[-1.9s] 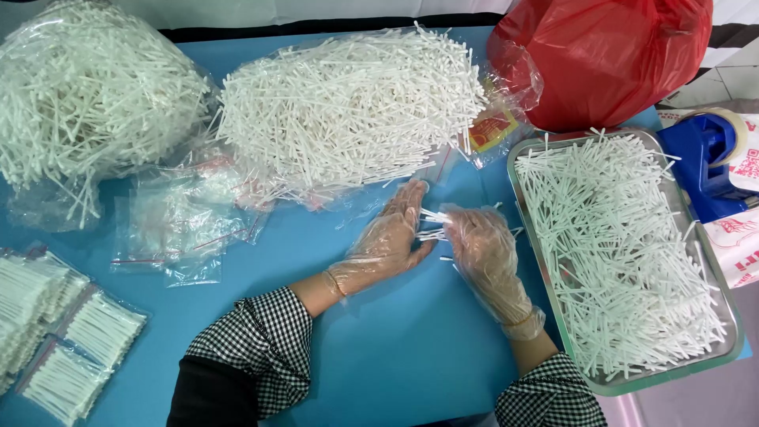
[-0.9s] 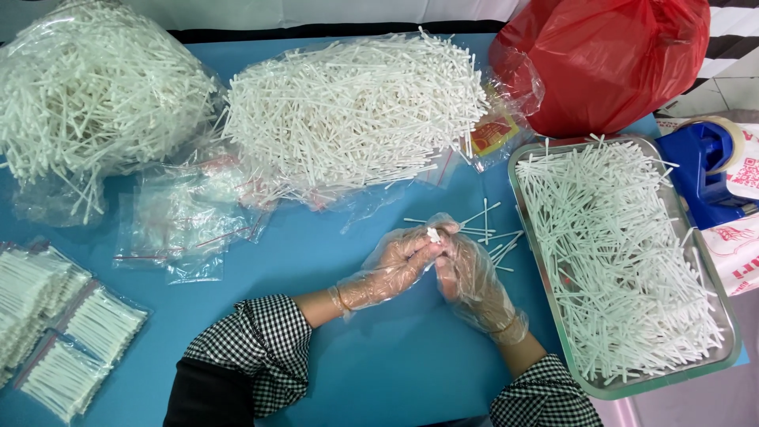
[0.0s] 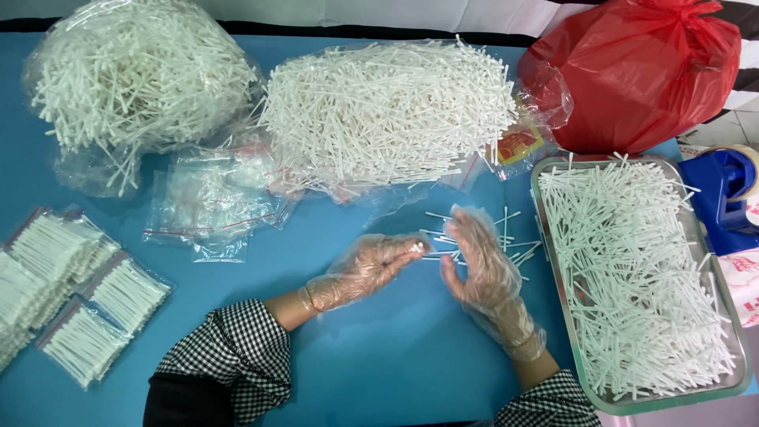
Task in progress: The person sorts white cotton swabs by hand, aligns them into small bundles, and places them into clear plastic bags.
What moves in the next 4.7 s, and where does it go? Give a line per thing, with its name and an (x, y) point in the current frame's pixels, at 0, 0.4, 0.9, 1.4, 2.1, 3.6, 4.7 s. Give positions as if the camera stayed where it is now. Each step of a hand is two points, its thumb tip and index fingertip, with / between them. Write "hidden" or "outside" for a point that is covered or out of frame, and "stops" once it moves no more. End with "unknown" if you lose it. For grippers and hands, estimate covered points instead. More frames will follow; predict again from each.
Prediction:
small bundle of white cotton swabs: (419, 248) (411, 257) (431, 264) (427, 273) (430, 272) (428, 268) (416, 250)
left hand: (418, 256)/(431, 242) (416, 263)/(414, 264) (424, 276)/(424, 274) (436, 277)/(428, 292) (436, 278)/(419, 294) (432, 270)/(441, 272) (413, 255)/(427, 254)
right hand: (442, 251)/(446, 221) (415, 267)/(412, 245) (422, 265)/(420, 253) (427, 261)/(428, 237) (431, 269)/(438, 256) (482, 249)/(481, 241) (416, 272)/(425, 239)

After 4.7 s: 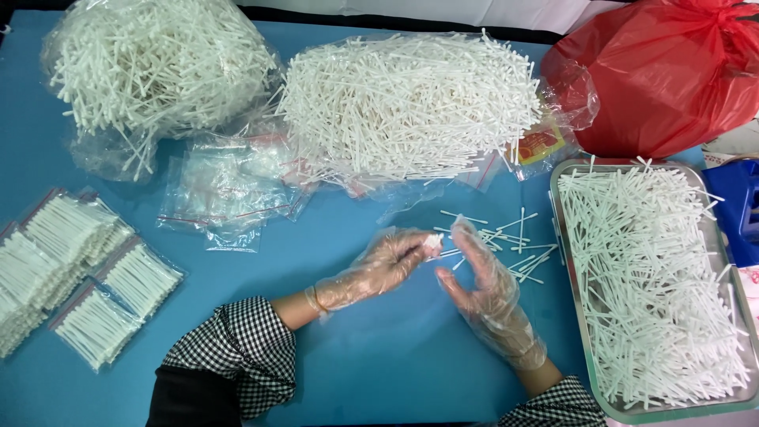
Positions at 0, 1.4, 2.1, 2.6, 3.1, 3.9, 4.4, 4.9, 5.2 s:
small bundle of white cotton swabs: (433, 246) (422, 266) (419, 276) (419, 293) (369, 272) (334, 264) (344, 261) (354, 252) (354, 252)
left hand: (429, 250)/(444, 249) (436, 272)/(438, 278) (424, 285)/(429, 274) (423, 301)/(427, 304) (373, 277)/(373, 257) (328, 303)/(325, 250) (332, 296)/(325, 257) (389, 319)/(392, 291) (452, 284)/(445, 234)
right hand: (431, 267)/(442, 234) (469, 238)/(463, 226) (426, 279)/(421, 260) (421, 287)/(419, 265) (369, 256)/(363, 246) (369, 262)/(355, 228) (350, 270)/(345, 238) (443, 244)/(432, 226) (481, 246)/(479, 214)

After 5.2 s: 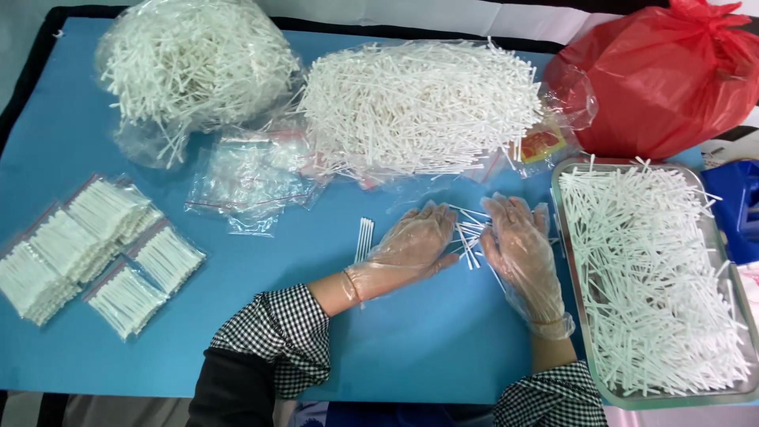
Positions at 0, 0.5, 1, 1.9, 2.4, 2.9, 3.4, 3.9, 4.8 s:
small bundle of white cotton swabs: (472, 228) (466, 218) (465, 216) (484, 207) (477, 219) (445, 231) (450, 249) (453, 255) (446, 245)
left hand: (459, 263)/(452, 218) (454, 230)/(445, 211) (444, 208)/(435, 215) (480, 286)/(468, 286) (488, 229)/(491, 207) (455, 233)/(465, 227) (450, 254)/(450, 265) (459, 263)/(461, 268) (455, 249)/(457, 255)
right hand: (486, 230)/(484, 200) (468, 231)/(468, 206) (477, 227)/(475, 215) (491, 222)/(491, 221) (470, 229)/(478, 211) (451, 242)/(460, 220) (442, 247)/(443, 218) (454, 244)/(455, 211) (460, 233)/(457, 216)

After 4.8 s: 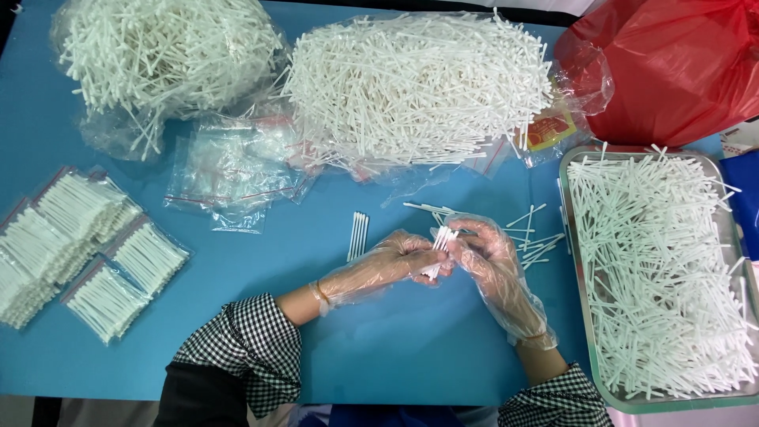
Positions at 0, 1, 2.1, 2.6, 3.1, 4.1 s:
small bundle of white cotton swabs: (358, 236) (358, 236) (358, 236) (358, 236) (358, 236) (339, 244)
small bundle of white cotton swabs: (439, 253) (424, 247) (418, 254) (430, 249) (428, 270) (348, 244)
left hand: (448, 258)/(450, 264) (422, 240)/(425, 254) (428, 235)/(427, 256) (430, 259)/(438, 259) (426, 277)/(424, 290) (347, 279)/(325, 219)
right hand: (454, 239)/(452, 220) (413, 285)/(389, 278) (441, 285)/(445, 266) (434, 261)/(441, 237) (427, 271)/(424, 254) (367, 229)/(353, 204)

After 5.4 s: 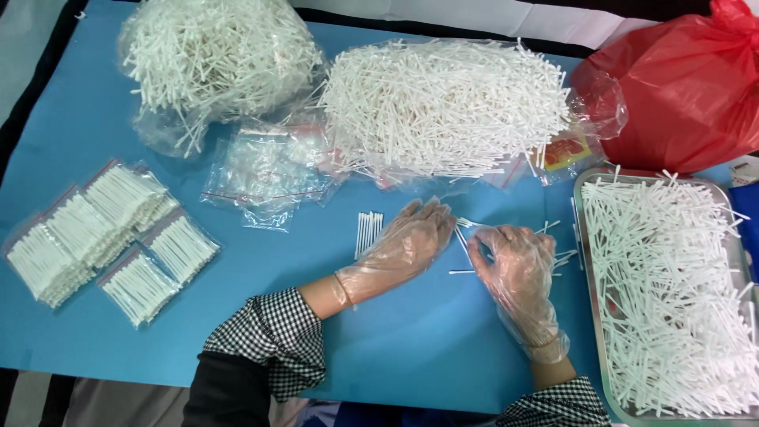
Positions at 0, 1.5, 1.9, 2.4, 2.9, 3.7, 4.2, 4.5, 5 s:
small bundle of white cotton swabs: (472, 229) (457, 240) (459, 247) (454, 255) (447, 256) (455, 271) (456, 271) (455, 267) (445, 282)
left hand: (439, 244)/(451, 222) (459, 251)/(469, 245) (455, 251)/(463, 254) (469, 269)/(466, 266) (454, 269)/(453, 273) (461, 282)/(462, 295) (466, 282)/(468, 293) (453, 280)/(453, 287) (448, 294)/(452, 303)
right hand: (471, 243)/(477, 236) (452, 256)/(456, 254) (474, 257)/(481, 249) (463, 260)/(462, 249) (451, 258)/(450, 244) (452, 266)/(447, 233) (452, 265)/(449, 242) (449, 266)/(442, 252) (448, 270)/(442, 255)

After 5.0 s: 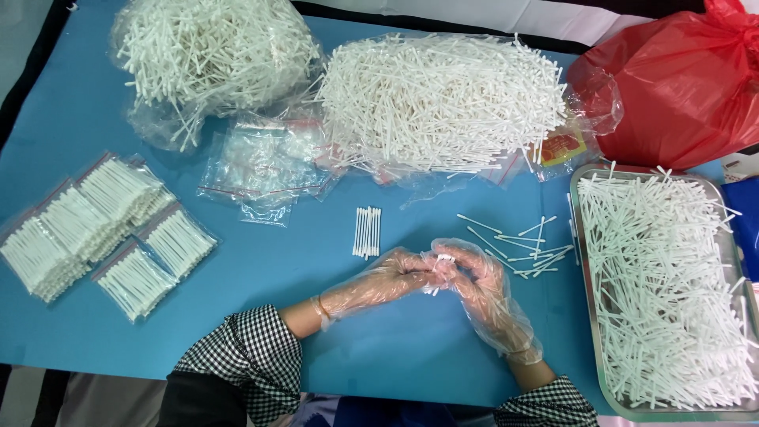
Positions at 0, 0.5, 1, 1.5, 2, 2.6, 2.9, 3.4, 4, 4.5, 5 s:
small bundle of white cotton swabs: (438, 272) (400, 250) (371, 230) hidden hidden hidden hidden hidden hidden hidden hidden
small bundle of white cotton swabs: hidden hidden hidden hidden hidden (498, 234) (494, 236) (474, 210) (473, 231) (469, 241) (460, 248)
left hand: (440, 284)/(445, 292) (368, 233)/(361, 206) (361, 248)/(338, 204) (360, 255)/(343, 204) (443, 294)/(454, 241) (476, 234)/(472, 234) (472, 224)/(468, 232) (471, 221)/(479, 227) (469, 241)/(476, 248) (467, 250)/(477, 247) (458, 255)/(465, 255)
right hand: (441, 260)/(435, 246) (398, 228)/(399, 219) (385, 227)/(378, 193) (376, 232)/(368, 196) (484, 240)/(464, 218) (504, 238)/(509, 234) (509, 241)/(507, 226) (522, 225)/(522, 222) (481, 235)/(485, 234) (502, 227)/(512, 206) (458, 252)/(452, 233)

